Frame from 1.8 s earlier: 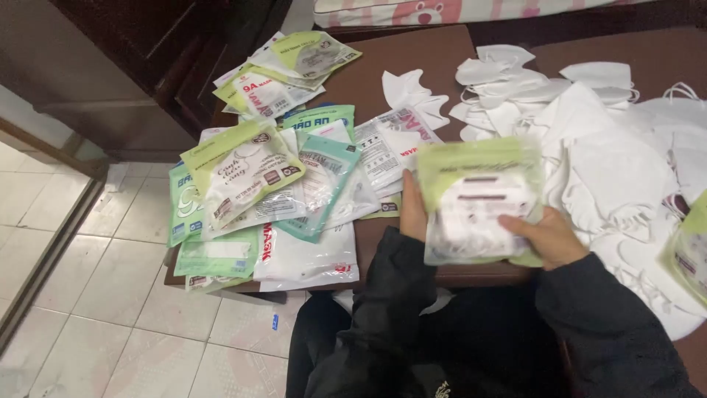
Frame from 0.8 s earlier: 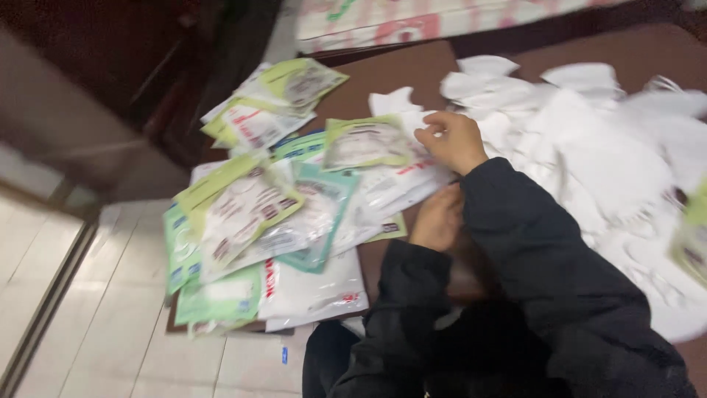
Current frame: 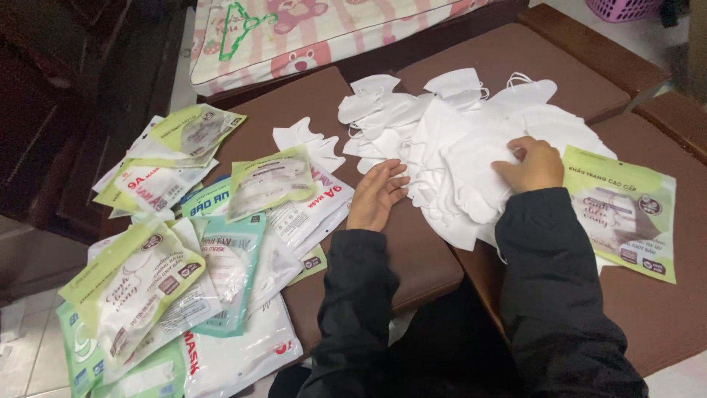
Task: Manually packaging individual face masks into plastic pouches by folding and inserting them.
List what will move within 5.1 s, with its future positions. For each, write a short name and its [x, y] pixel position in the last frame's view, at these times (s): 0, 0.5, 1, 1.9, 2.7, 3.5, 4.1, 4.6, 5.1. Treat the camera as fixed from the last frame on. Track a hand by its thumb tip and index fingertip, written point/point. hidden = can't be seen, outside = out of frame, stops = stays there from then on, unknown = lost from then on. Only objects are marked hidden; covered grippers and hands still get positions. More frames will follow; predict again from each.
stack of white face masks: hidden hidden hidden [430, 198] [405, 194] [402, 183] [406, 183] [420, 205] [399, 183]
white folded face mask: hidden hidden hidden hidden hidden [472, 165] [475, 167] [425, 201] hidden
left hand: [385, 169]/[396, 161] [386, 172]/[395, 164] [393, 175]/[400, 167] [418, 185]/[413, 165] [389, 173]/[390, 167] [369, 178]/[376, 164] [379, 169]/[379, 162] [404, 178]/[402, 172] [369, 177]/[363, 156]
right hand: [498, 164]/[511, 148] [491, 170]/[498, 155] [493, 167]/[499, 160] [438, 177]/[440, 160] [484, 151]/[485, 143] [480, 180]/[498, 154] [500, 149]/[502, 143] [439, 163]/[436, 159] [481, 174]/[501, 147]

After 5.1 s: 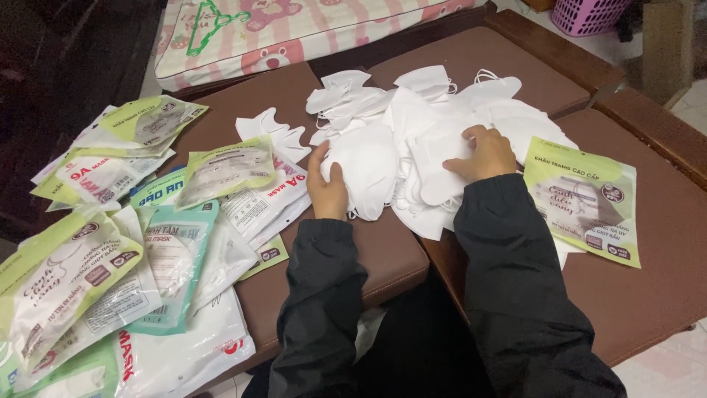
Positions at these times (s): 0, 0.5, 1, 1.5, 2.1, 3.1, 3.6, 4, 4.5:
stack of white face masks: [365, 171] [374, 176] [375, 177] [384, 194] [381, 185] stops
white folded face mask: [444, 160] [444, 160] [446, 148] [387, 188] hidden hidden hidden hidden hidden
white folded face mask: hidden hidden hidden hidden hidden [447, 158] [453, 139] [389, 182] hidden
left hand: [334, 164]/[327, 143] [343, 166]/[352, 153] [345, 166]/[353, 153] [367, 169]/[367, 167] [355, 171]/[361, 161] [353, 166]/[353, 161] [352, 170]/[359, 159] [363, 162]/[360, 162] [359, 164]/[360, 163]
right hand: [448, 164]/[468, 137] [455, 162]/[472, 135] [461, 141]/[473, 122] [408, 169]/[416, 143] [457, 156]/[464, 145] [462, 154]/[485, 130] [487, 116]/[490, 109] [413, 145]/[414, 137] [469, 149]/[494, 131]

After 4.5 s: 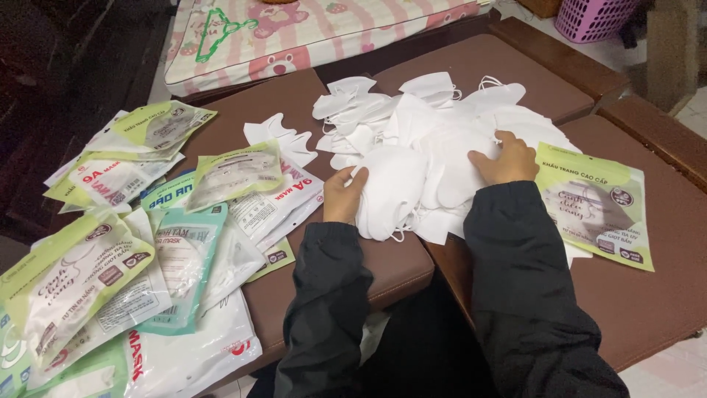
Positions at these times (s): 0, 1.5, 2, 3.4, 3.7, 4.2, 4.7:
white folded face mask: hidden [451, 163] [471, 132] [384, 186] [387, 183] hidden hidden
left hand: [365, 168]/[366, 167] [367, 167]/[366, 168] [364, 168]/[363, 168] [354, 172]/[358, 162] [362, 167]/[366, 161] [361, 166]/[360, 164] [357, 170]/[351, 163]
right hand: [474, 154]/[499, 136] [468, 154]/[491, 135] [522, 114]/[526, 111] [412, 165]/[417, 159] [423, 150]/[422, 147] [461, 146]/[486, 123] [487, 130]/[502, 112]

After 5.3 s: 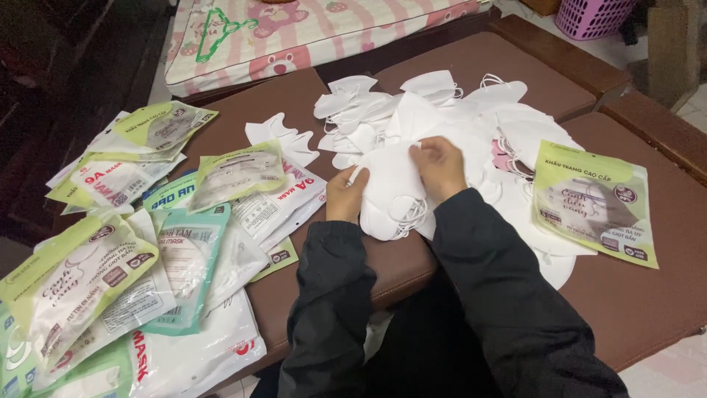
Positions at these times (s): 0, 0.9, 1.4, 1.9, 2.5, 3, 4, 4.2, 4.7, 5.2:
stack of white face masks: [391, 192] [387, 190] [390, 189] [386, 191] [379, 185] [380, 185] [354, 177] [347, 182] [343, 193] [366, 200]
white folded face mask: hidden [475, 130] [392, 176] [395, 170] hidden hidden hidden hidden hidden hidden
white folded face mask: hidden hidden hidden hidden hidden hidden [410, 199] [410, 199] [416, 194] [423, 188]
left hand: [365, 166]/[360, 164] [358, 167]/[357, 165] [360, 159]/[359, 164] [351, 156]/[354, 163] [360, 161]/[355, 162] [360, 161]/[347, 156] [343, 162]/[335, 160] [327, 175]/[336, 166] [325, 181]/[344, 174] [358, 180]/[351, 187]
right hand: [413, 149]/[417, 147] [518, 110]/[524, 106] [419, 146]/[419, 141] [437, 136]/[438, 133] [456, 153]/[482, 133] [476, 126]/[489, 113] [442, 160]/[446, 146] [448, 159]/[457, 147] [395, 221]/[385, 189] [428, 182]/[435, 165]

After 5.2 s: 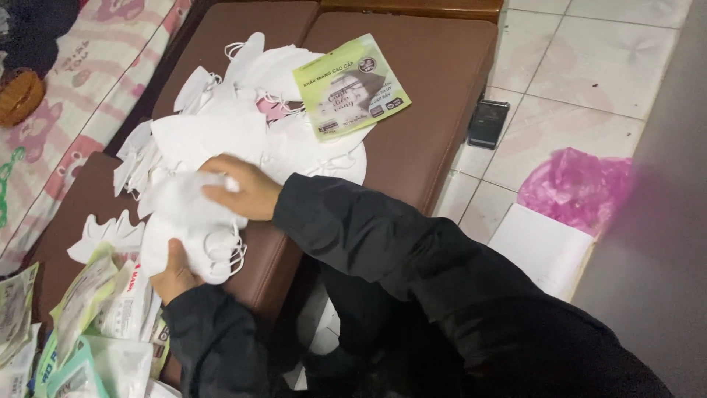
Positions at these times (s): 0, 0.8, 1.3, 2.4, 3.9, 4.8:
stack of white face masks: [193, 234] [199, 257] [193, 269] [211, 269] [175, 270] [167, 282]
left hand: [163, 229]/[174, 235] [190, 248]/[175, 244] [178, 271]/[137, 267] [176, 272]/[168, 263] [203, 268]/[158, 267] [188, 284]/[166, 280]
right hand: [205, 188]/[197, 170] [170, 248]/[172, 197] [241, 144]/[236, 129] [174, 177]/[176, 172] [199, 281]/[186, 265] [190, 285]/[189, 274]

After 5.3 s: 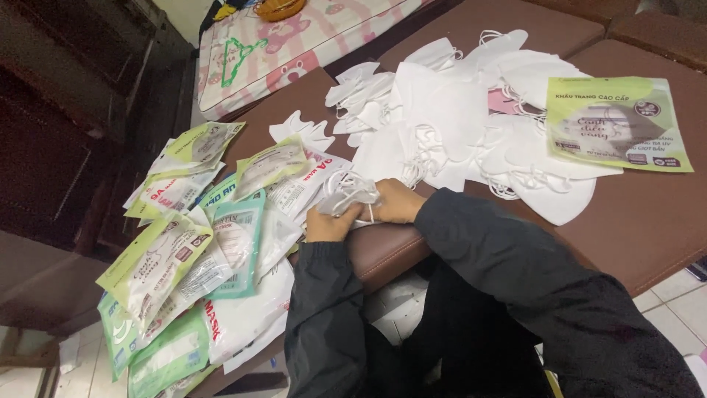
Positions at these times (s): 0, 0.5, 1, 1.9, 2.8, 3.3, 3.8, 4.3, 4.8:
stack of white face masks: [348, 195] [355, 196] [356, 198] [353, 195] [318, 195] [325, 196] stops
left hand: [362, 208]/[345, 199] [363, 199]/[352, 193] [362, 203]/[352, 196] [360, 199]/[351, 194] [311, 187]/[317, 177] [323, 186]/[332, 174] stops
right hand: [358, 215]/[362, 204] [359, 216]/[364, 204] [361, 212]/[368, 204] [359, 212]/[366, 203] [368, 169]/[364, 159] [358, 188]/[354, 175] [361, 185]/[351, 153] [356, 185]/[351, 173] [355, 191]/[350, 176]

